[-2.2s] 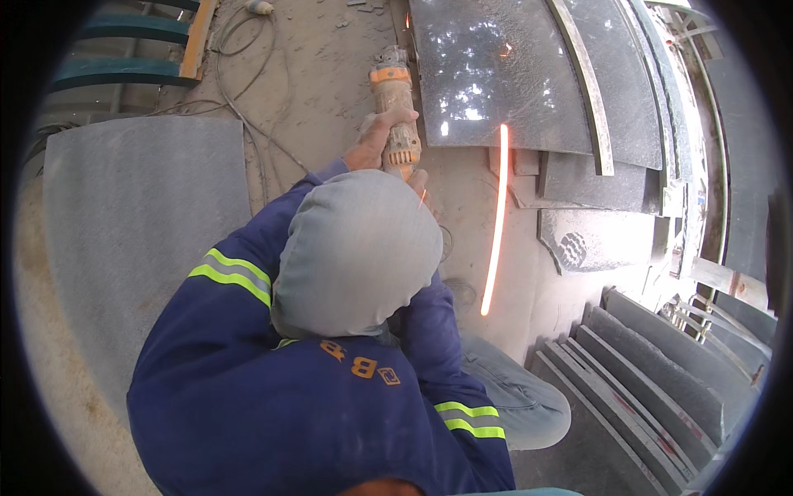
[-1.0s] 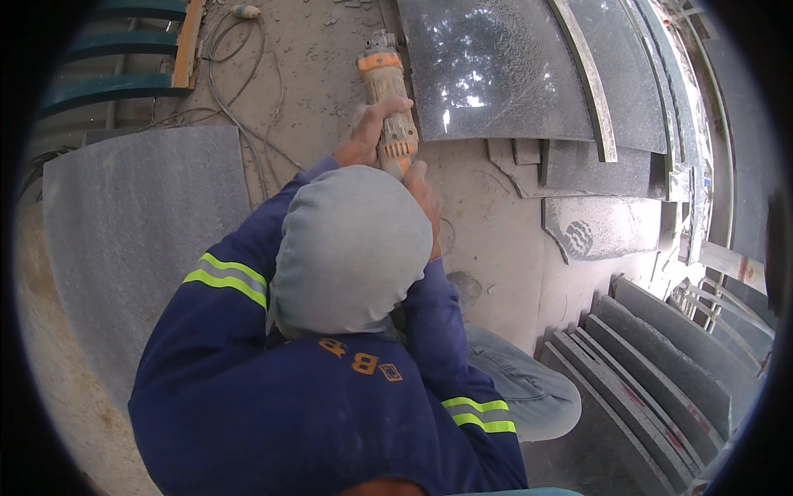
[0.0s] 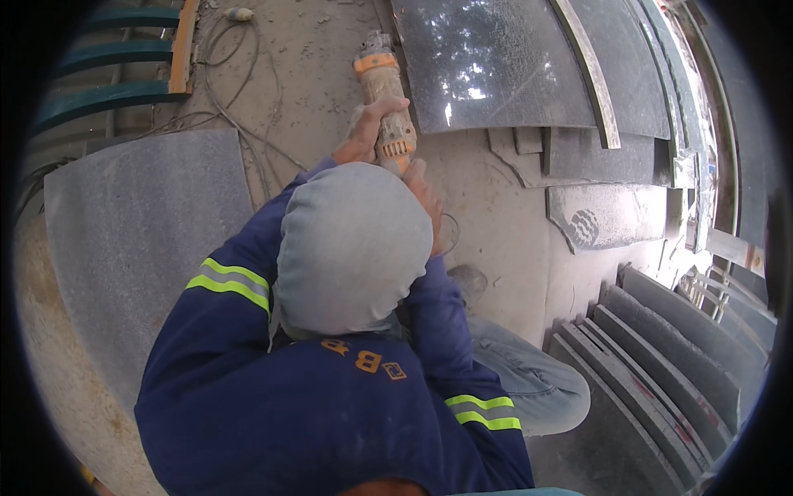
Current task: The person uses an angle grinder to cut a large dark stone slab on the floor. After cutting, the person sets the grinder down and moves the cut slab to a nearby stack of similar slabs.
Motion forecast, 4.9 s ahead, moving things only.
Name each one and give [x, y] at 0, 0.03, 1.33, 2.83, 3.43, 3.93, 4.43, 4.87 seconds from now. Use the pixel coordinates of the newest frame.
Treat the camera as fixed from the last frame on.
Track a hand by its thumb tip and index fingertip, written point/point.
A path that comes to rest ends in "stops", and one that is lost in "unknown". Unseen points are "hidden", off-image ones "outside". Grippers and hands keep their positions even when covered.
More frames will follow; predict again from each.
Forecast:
orange and grey angle grinder: [385, 99] [385, 99] [386, 105] [385, 106] [388, 113] [383, 111] [367, 81] [387, 88]
left hand: [403, 100]/[403, 107] [403, 101]/[403, 108] [400, 103]/[398, 107] [402, 110]/[400, 114] [403, 116]/[403, 122] [398, 118]/[399, 122] [387, 72]/[384, 80] [406, 77]/[402, 87]
right hand: [378, 184]/[410, 179] [378, 185]/[410, 179] [380, 191]/[411, 182] [380, 196]/[410, 187] [382, 204]/[411, 195] [383, 203]/[411, 193] [367, 175]/[401, 159] [385, 171]/[414, 158]

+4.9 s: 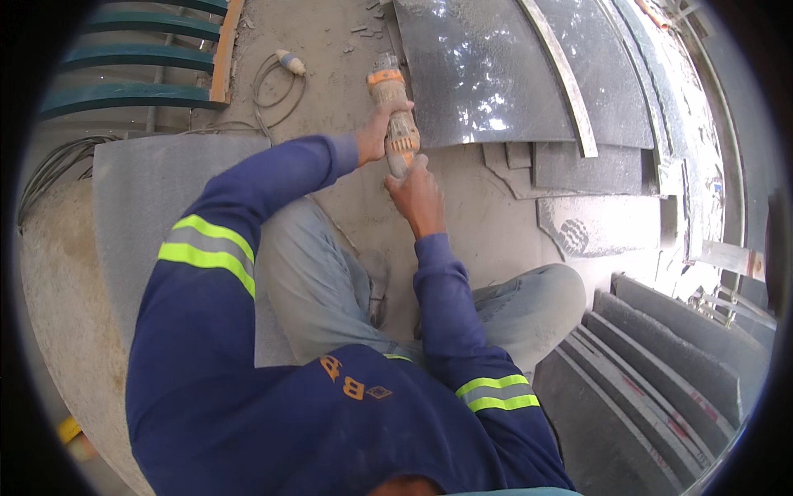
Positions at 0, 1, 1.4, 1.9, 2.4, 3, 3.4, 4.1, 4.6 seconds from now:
orange and grey angle grinder: [395, 112] [396, 134] [395, 137] [396, 133] [396, 137] [397, 137] [396, 139] [396, 143] [397, 146]
left hand: [411, 103]/[409, 111] [409, 127]/[407, 129] [405, 130]/[405, 134] [406, 124]/[405, 127] [407, 127]/[407, 130] [407, 126]/[407, 129] [408, 129]/[407, 131] [409, 135]/[407, 139] [408, 137]/[407, 140]
right hand: [392, 179]/[416, 169] [388, 204]/[413, 194] [388, 204]/[410, 194] [388, 201]/[411, 193] [389, 205]/[412, 198] [391, 205]/[413, 197] [390, 207]/[413, 199] [389, 213]/[411, 205] [389, 215]/[412, 208]

